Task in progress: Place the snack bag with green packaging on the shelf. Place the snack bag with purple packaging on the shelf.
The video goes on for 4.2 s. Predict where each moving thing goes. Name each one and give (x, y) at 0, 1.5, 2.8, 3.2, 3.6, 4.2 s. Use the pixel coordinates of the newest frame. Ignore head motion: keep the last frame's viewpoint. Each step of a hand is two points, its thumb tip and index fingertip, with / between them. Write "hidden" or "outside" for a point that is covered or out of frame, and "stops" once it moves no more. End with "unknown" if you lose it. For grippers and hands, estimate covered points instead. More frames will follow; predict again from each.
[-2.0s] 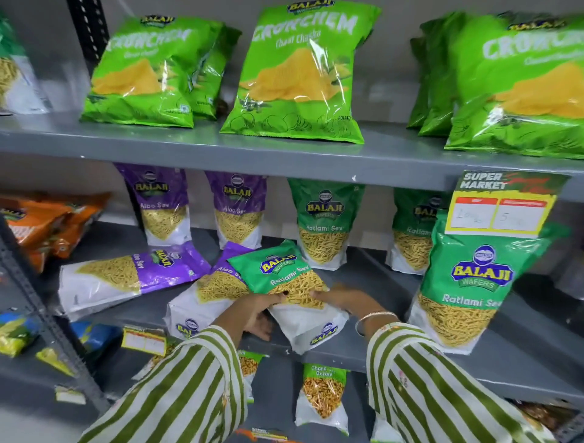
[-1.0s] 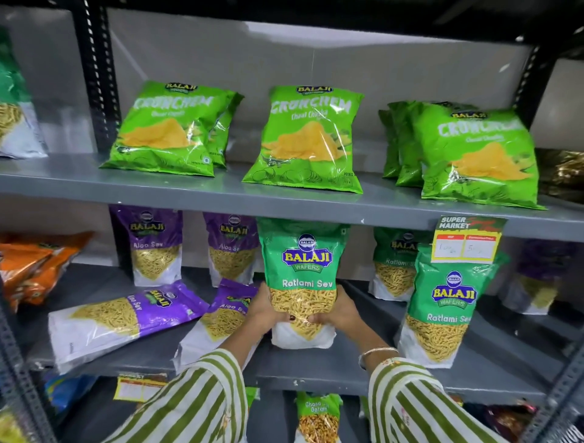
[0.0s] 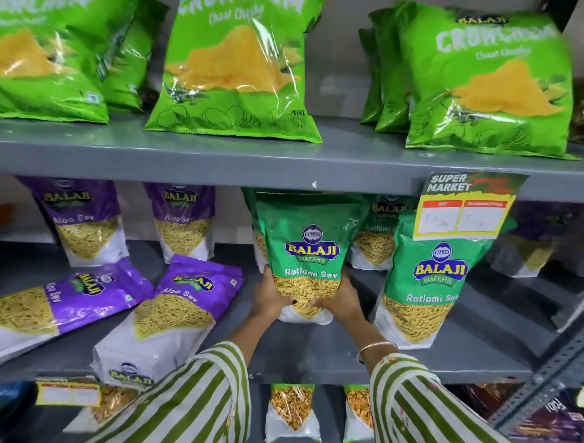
purple Aloo Sev snack bag: (172, 317) (175, 266) (202, 255) stops
purple Aloo Sev snack bag: (55, 306) (55, 306) (55, 306) (70, 313) (47, 319) (59, 291)
left hand: (292, 302)/(275, 269) (142, 314)/(141, 289) (164, 301)/(153, 267) (33, 286)/(34, 291) outside/(14, 320) outside
right hand: (308, 304)/(330, 276) (162, 320)/(182, 299) (211, 309)/(226, 304) (104, 313)/(127, 328) (8, 323)/outside (0, 357)/(48, 319)

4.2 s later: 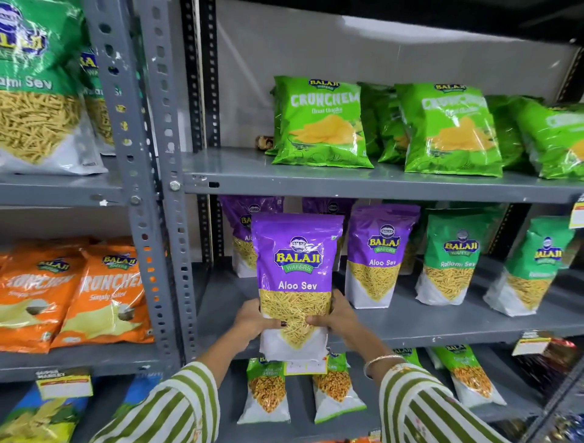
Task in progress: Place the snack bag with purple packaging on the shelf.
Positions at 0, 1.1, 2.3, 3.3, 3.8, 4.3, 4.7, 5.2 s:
purple Aloo Sev snack bag: (378, 256) (378, 256) (378, 256) (378, 256) (378, 256) (377, 256) (373, 256) (351, 268)
purple Aloo Sev snack bag: (296, 286) (294, 259) (257, 270) (259, 271) (257, 269) (247, 273) stops
left hand: (284, 327)/(276, 312) (285, 289)/(273, 273) (247, 328)/(238, 307) (244, 327)/(234, 305) (255, 325)/(224, 294) (363, 300)/(334, 274) (370, 299)/(347, 288) (341, 316)/(317, 307)
right hand: (306, 325)/(319, 300) (304, 290)/(316, 263) (255, 214)/(277, 209) (258, 313)/(273, 293) (290, 312)/(316, 291) (375, 300)/(392, 288) (373, 300)/(375, 283) (361, 306)/(362, 286)

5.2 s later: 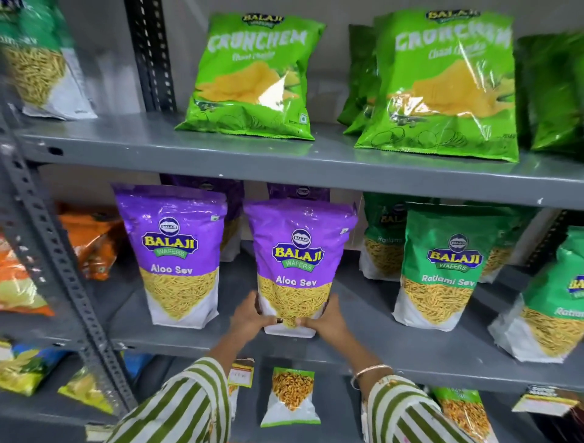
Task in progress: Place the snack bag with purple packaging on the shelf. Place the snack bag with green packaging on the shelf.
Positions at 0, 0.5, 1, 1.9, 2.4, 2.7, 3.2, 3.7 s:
green Ratlami Sev snack bag: (447, 269) (447, 269) (447, 269) (444, 270) (425, 271) (411, 281) (417, 286) (413, 285)
left hand: (281, 322)/(265, 306) (285, 319)/(265, 297) (283, 317)/(263, 294) (359, 346)/(345, 309) (418, 318)/(399, 303) (412, 334)/(380, 317) (410, 336)/(377, 313) (402, 334)/(377, 312)
right hand: (287, 320)/(313, 292) (291, 211)/(295, 194) (297, 298)/(333, 274) (427, 320)/(468, 309) (435, 323)/(435, 301) (429, 343)/(425, 312) (442, 218)/(435, 212) (456, 218)/(472, 225)

